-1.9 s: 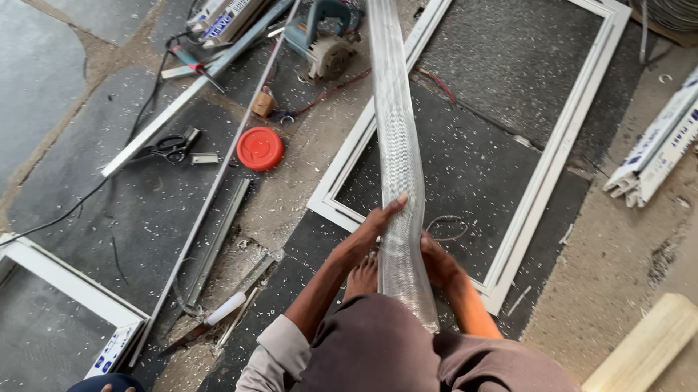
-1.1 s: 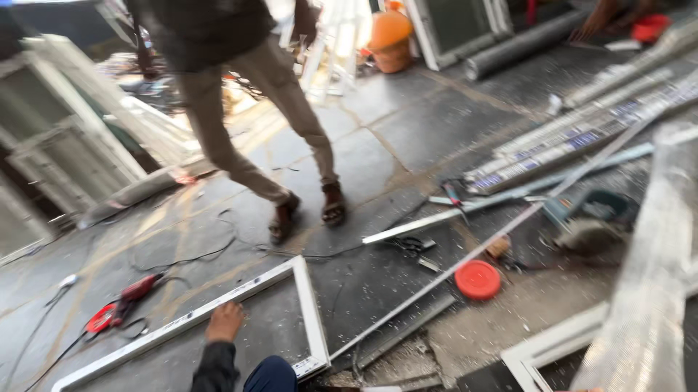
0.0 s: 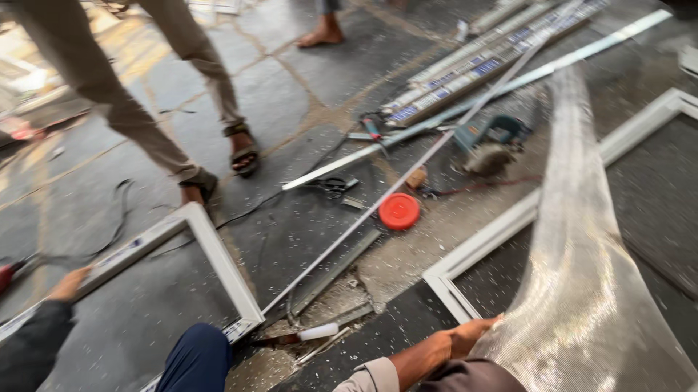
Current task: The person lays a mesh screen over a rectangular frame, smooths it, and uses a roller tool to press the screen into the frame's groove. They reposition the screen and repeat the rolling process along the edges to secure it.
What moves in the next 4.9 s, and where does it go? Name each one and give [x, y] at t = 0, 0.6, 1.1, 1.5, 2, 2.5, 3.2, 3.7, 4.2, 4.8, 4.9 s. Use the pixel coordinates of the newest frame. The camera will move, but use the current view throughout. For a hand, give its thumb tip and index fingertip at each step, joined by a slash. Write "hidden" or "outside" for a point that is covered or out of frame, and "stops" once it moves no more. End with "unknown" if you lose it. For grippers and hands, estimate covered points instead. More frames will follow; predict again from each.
silver mesh screen: [578, 229] [588, 295] [619, 318] [603, 301] [580, 330] [569, 354] [563, 356] [578, 352] [592, 362] [617, 337] [617, 337]
left hand: [505, 317]/[517, 328] [496, 305]/[498, 335] [515, 335]/[501, 339] [504, 289]/[474, 268] [478, 295]/[469, 272] [476, 292]/[468, 273] [471, 281]/[471, 271] [478, 282]/[474, 265] outside outside/[559, 376] outside
right hand: [550, 319]/[550, 323] outside outside outside outside outside outside outside outside outside outside

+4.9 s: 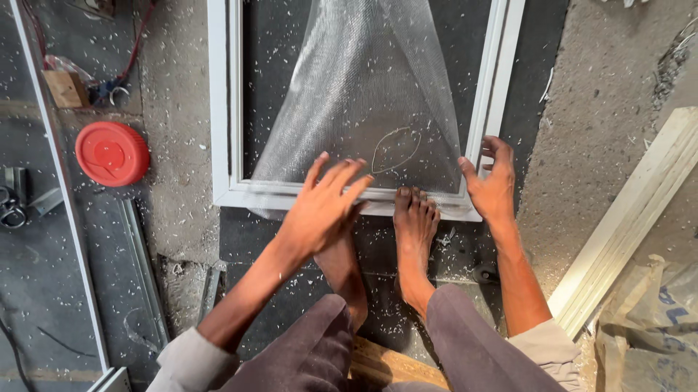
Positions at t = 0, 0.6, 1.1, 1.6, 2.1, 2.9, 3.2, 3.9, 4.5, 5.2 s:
silver mesh screen: [365, 71] outside outside outside outside outside outside outside [323, 35] [346, 39]
white rectangular window frame: [365, 44] [365, 44] [365, 44] [365, 44] [365, 44] outside outside outside outside outside
left hand: [362, 207]/[369, 177] [288, 90]/[288, 105] outside [342, 81]/[284, 33] [298, 96]/[253, 53] [201, 89]/[172, 79] [213, 98]/[166, 87] [239, 102]/[233, 104] [386, 147]/[382, 137] [370, 210]/[380, 189]
right hand: [463, 162]/[488, 139] [394, 194]/[429, 127] [428, 98]/[441, 65] [385, 204]/[383, 175] [341, 41]/[295, 15] [417, 88]/[451, 45] [428, 106]/[509, 80] outside [471, 122]/[487, 101] [518, 131]/[515, 125]

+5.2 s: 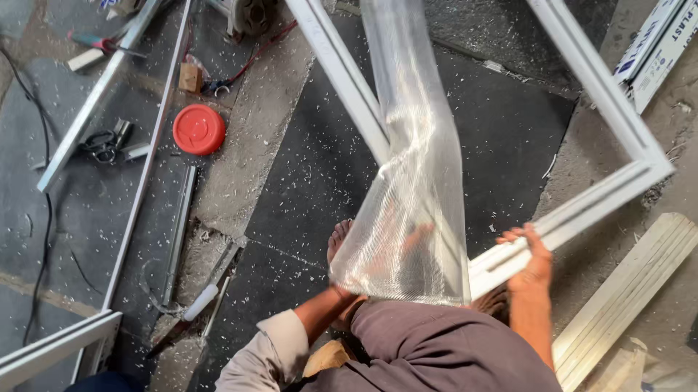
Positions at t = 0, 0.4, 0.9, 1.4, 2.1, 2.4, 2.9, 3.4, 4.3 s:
silver mesh screen: [412, 125] [371, 81] [359, 132] [349, 134] [326, 114] [312, 145] [308, 153] [333, 114] [430, 109]
white rectangular window frame: [480, 76] [517, 79] [483, 128] [460, 135] [424, 110] [391, 144] [380, 144] [349, 143] [357, 144]
left hand: [404, 225]/[413, 223] [374, 119]/[391, 124] [378, 182]/[389, 186] [343, 182]/[348, 188] [323, 125]/[331, 132] [320, 190]/[336, 193] [319, 218]/[320, 224] [343, 183]/[342, 195] [466, 191]/[466, 210]
right hand: [527, 230]/[526, 227] [652, 269]/[654, 274] [673, 297]/[680, 299] [616, 287]/[621, 283] [535, 193]/[537, 195] [537, 206]/[541, 208] [529, 191]/[549, 196] [523, 233]/[547, 224] [514, 260]/[570, 213]

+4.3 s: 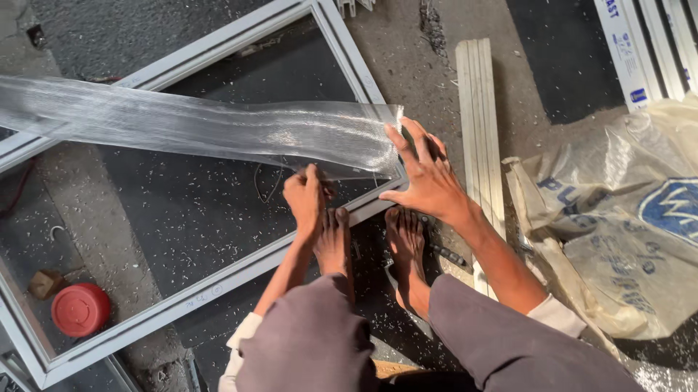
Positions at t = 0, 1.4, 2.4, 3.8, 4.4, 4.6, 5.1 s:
silver mesh screen: [196, 125] [214, 222] [198, 248] [234, 220] [248, 179] [253, 183] [243, 185]
left hand: [309, 165]/[324, 180] [355, 194]/[373, 208] [270, 233]/[246, 201] [314, 218]/[308, 185] [278, 122]/[284, 103] [349, 152]/[344, 133] [378, 161]/[354, 116]
right hand: [388, 199]/[393, 131] [389, 154]/[417, 131] [383, 180]/[409, 149] [395, 188]/[400, 191] [404, 187]/[405, 181] stops

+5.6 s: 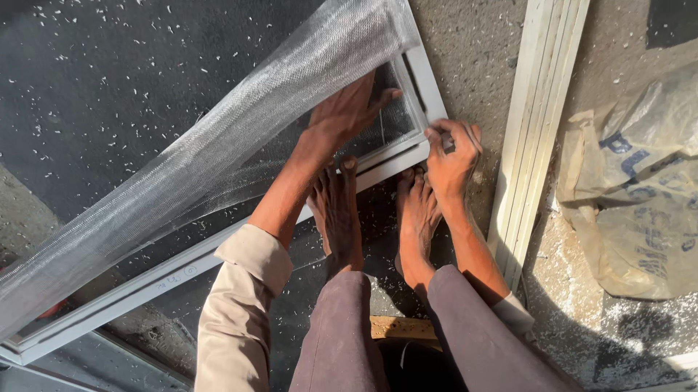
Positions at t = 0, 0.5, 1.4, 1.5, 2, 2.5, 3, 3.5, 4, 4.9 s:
silver mesh screen: [202, 158] [143, 215] [137, 213] [130, 218] [102, 150] [98, 93] [94, 65] [83, 46] [92, 31] [102, 6]
left hand: [396, 99]/[371, 67] [263, 203]/[252, 173] [190, 238]/[192, 213] [190, 235]/[196, 213] [120, 174]/[95, 159] [239, 90]/[143, 12] [207, 32]/outside outside outside outside
right hand: [430, 132]/[436, 127] [409, 130]/[411, 118] [417, 122]/[414, 108] [421, 130]/[421, 115] [429, 121]/[426, 109] [426, 115]/[420, 87] [390, 111]/[387, 95] [397, 93]/[401, 71] [386, 70]/[393, 17] [375, 97]/[373, 74]

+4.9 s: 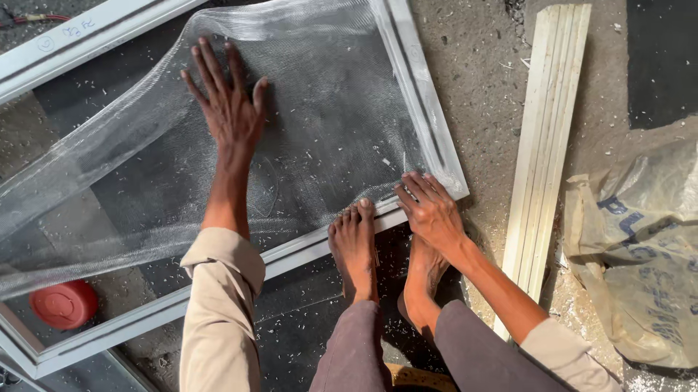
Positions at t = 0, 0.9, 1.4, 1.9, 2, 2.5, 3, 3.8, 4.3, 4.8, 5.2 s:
silver mesh screen: [218, 152] [213, 168] [215, 261] [211, 277] [212, 274] [214, 262] [167, 185] [170, 119] [167, 109] [189, 112] [180, 126]
left hand: [265, 77]/[228, 45] [261, 98]/[221, 67] [323, 246]/[304, 219] [323, 250]/[307, 235] [322, 248]/[306, 231] [294, 234]/[286, 223] [186, 106]/[196, 100] [153, 26]/[156, 14] [175, 4]/outside [166, 6]/outside [170, 20]/outside
right hand: [402, 202]/[399, 185] [400, 210]/[401, 183] [407, 215]/[411, 203] [405, 212]/[409, 201] [408, 213]/[411, 204] [407, 218]/[411, 206] [394, 184]/[358, 165] outside outside outside unknown

